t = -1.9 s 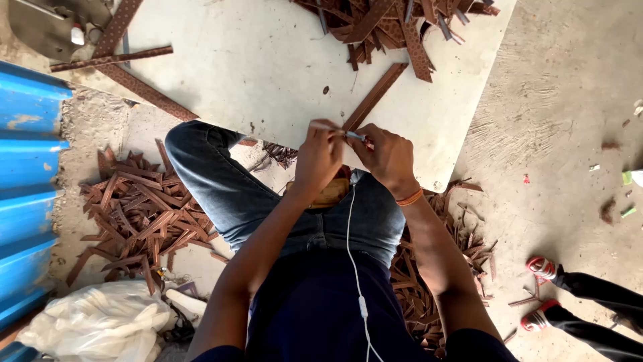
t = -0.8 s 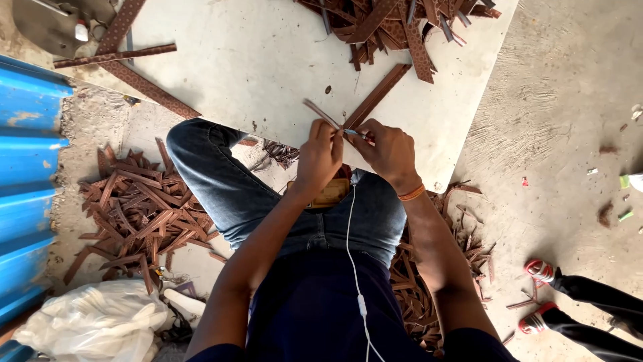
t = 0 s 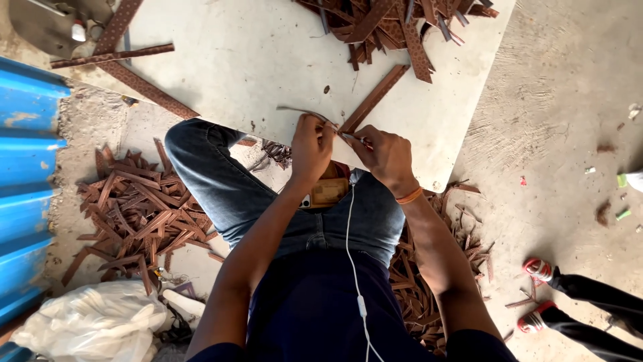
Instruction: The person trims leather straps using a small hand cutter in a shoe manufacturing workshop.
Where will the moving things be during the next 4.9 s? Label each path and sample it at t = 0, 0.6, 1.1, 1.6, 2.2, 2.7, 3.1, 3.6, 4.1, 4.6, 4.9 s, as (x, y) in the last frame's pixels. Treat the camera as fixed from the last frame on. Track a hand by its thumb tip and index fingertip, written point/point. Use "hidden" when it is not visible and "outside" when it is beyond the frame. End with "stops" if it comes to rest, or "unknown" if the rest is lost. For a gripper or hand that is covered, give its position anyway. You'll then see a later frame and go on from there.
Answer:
small red-handled snips: (360, 141) (367, 145) (345, 153) (234, 231) (397, 141) (404, 137) (448, 161) (373, 169) (396, 140) (385, 132) (377, 146)
brown V-shaped leather strap: (366, 107) (367, 111) (357, 114) (155, 243) hidden hidden hidden hidden hidden hidden hidden
thin leather strip: (306, 112) (247, 153) hidden hidden hidden hidden hidden hidden hidden hidden hidden
curved brown V-shaped leather strap: hidden hidden hidden hidden hidden (392, 1) (336, 137) (367, 112) (352, 107) stops
thin leather strip: hidden hidden hidden hidden hidden hidden (350, 125) (376, 133) (370, 119) (357, 120) (350, 120)
left hand: (330, 124)/(325, 127) (259, 154)/(266, 153) (307, 152)/(317, 153) (303, 158)/(308, 160) outside outside (328, 122)/(332, 97) (345, 128)/(355, 113) (348, 139)/(348, 125) (356, 137)/(348, 126) (342, 127)/(344, 124)
right hand: (350, 139)/(359, 138) (359, 150)/(371, 136) (331, 158)/(344, 131) (249, 225)/(222, 205) (389, 131)/(386, 131) (396, 127)/(389, 127) (445, 147)/(433, 145) (363, 169)/(375, 153) (396, 136)/(392, 117) (366, 139)/(365, 133) (366, 143)/(369, 131)

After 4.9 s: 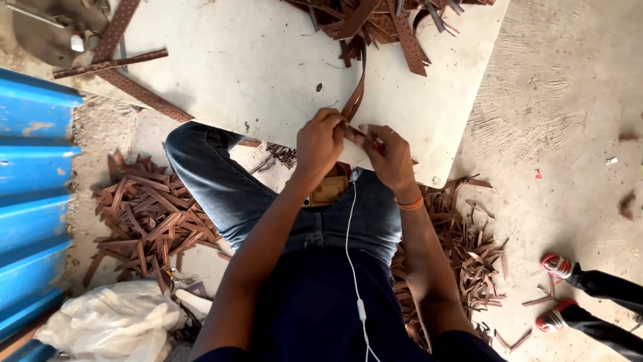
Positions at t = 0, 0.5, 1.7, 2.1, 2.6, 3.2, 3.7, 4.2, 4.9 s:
small red-handled snips: (374, 142) (366, 140) hidden (363, 140) (362, 138) (359, 135) (360, 138) (362, 141) (360, 136)
thin leather strip: (346, 117) (334, 117) hidden hidden (336, 116) (333, 124) (331, 126) (330, 127) (323, 121)
left hand: (339, 125)/(341, 121) (340, 122)/(342, 124) (342, 120)/(341, 121) (342, 120)/(339, 125) (342, 125)/(340, 124) (343, 130)/(339, 124) (345, 138)/(342, 131) (337, 129)/(336, 127) (333, 126)/(331, 122)

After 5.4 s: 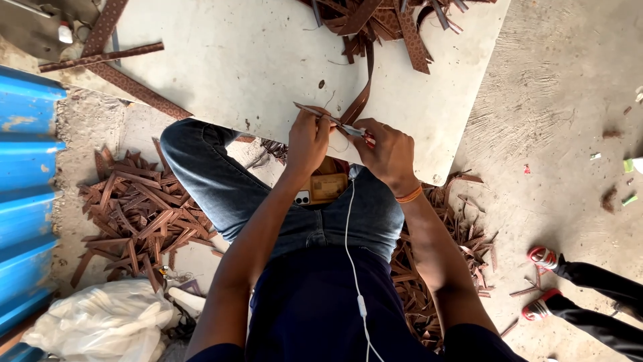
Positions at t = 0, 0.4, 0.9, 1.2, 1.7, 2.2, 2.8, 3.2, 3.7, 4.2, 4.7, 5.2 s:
small red-handled snips: (360, 135) (359, 136) (356, 131) (359, 130) (365, 140) (386, 138) (409, 137) (411, 137) (368, 157) (381, 154) (386, 150) (391, 131)
curved brown V-shaped leather strap: (358, 106) (358, 106) (356, 104) (359, 106) (363, 108) (129, 235) hidden hidden hidden hidden hidden hidden
thin leather strip: (314, 112) (315, 111) (308, 108) (302, 107) (228, 155) hidden hidden hidden hidden hidden hidden hidden
brown V-shaped leather strap: hidden hidden hidden hidden hidden hidden hidden (365, 51) (355, 110) (353, 96) stops
thin leather strip: hidden hidden hidden hidden hidden hidden hidden hidden (347, 124) (372, 117) (367, 117) (359, 117)
left hand: (331, 125)/(326, 121) (332, 121)/(328, 122) (328, 119)/(325, 123) (326, 117)/(325, 119) (240, 154)/(248, 148) (297, 151)/(314, 129) outside (353, 52)/(349, 41) (334, 124)/(335, 131) (318, 115)/(349, 135) (343, 130)/(341, 119) (342, 132)/(337, 124)
right hand: (350, 134)/(358, 126) (351, 137)/(356, 127) (350, 130)/(357, 121) (352, 130)/(358, 123) (358, 142)/(369, 128) (296, 168)/(301, 151) (399, 126)/(394, 129) (403, 126)/(394, 129) (350, 162)/(365, 143) (376, 154)/(378, 134) (376, 149)/(384, 136) (374, 125)/(382, 111)

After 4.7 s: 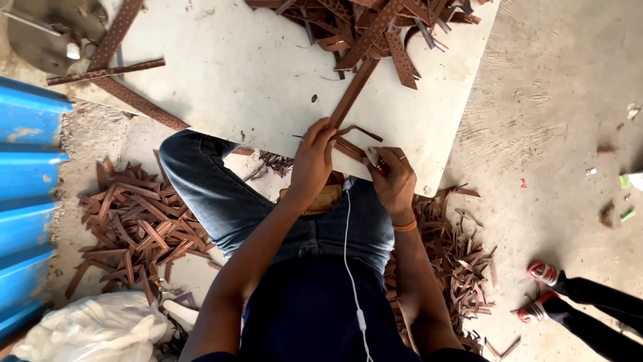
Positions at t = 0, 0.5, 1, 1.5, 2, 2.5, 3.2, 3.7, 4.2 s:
small red-handled snips: (376, 161) (381, 142) (341, 147) (356, 152) (349, 150) (352, 154) (349, 146) stops
thin leather strip: (358, 129) (350, 129) (327, 144) (324, 144) (327, 146) (321, 144) (328, 158) (321, 149) (311, 141)
left hand: (335, 140)/(333, 130) (334, 143)/(329, 135) (332, 152)/(329, 132) (329, 133)/(326, 134) (331, 136)/(328, 135) (327, 131)/(326, 132) (329, 140)/(327, 135) (326, 134)/(323, 132) (317, 128)/(320, 128)
right hand: (366, 159)/(374, 147) (364, 136)/(372, 123) (330, 152)/(328, 150) (347, 149)/(350, 135) (342, 146)/(344, 137) stops

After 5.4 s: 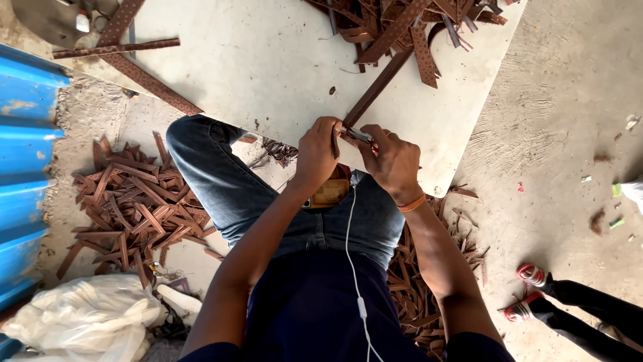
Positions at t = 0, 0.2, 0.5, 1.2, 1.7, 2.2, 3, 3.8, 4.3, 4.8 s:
thin leather strip: (335, 141) (337, 143) (332, 143) (327, 135) (332, 146) (324, 129) (314, 133) (312, 136) (308, 132) (307, 133)
left hand: (338, 127)/(336, 125) (341, 130)/(339, 125) (337, 130)/(337, 125) (332, 122)/(333, 123) (336, 129)/(336, 126) (329, 129)/(331, 129) (327, 125)/(327, 126) (326, 126)/(325, 124) stops

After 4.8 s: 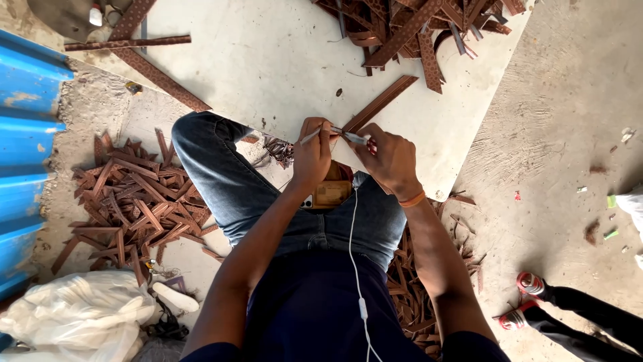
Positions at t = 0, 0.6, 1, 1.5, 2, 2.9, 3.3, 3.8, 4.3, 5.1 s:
small red-handled snips: (362, 141) (367, 144) (380, 156) (335, 151) (410, 144) (400, 153) (398, 158) (398, 123) (385, 139) (369, 137)
brown V-shaped leather strap: (369, 112) (368, 114) (377, 122) (138, 242) hidden hidden hidden hidden hidden hidden
thin leather strip: (312, 134) (308, 133) (198, 148) hidden hidden hidden hidden hidden hidden hidden
brown V-shaped leather strap: hidden hidden hidden hidden (406, 27) (351, 118) (357, 119) (358, 120) (364, 113) (368, 103)
left hand: (327, 124)/(330, 127) (325, 124)/(328, 126) (220, 134)/(233, 135) (310, 178)/(306, 169) (419, 42)/(415, 9) (364, 156)/(361, 154) (348, 122)/(349, 114) (348, 128)/(349, 118) (351, 128)/(351, 122) (353, 116)/(343, 120)
right hand: (352, 141)/(361, 137) (357, 143)/(371, 134) (365, 161)/(378, 147) (324, 161)/(324, 135) (401, 134)/(400, 134) (390, 148)/(396, 143) (387, 155)/(398, 147) (388, 124)/(399, 122) (371, 135)/(378, 124) (366, 137)/(369, 128)

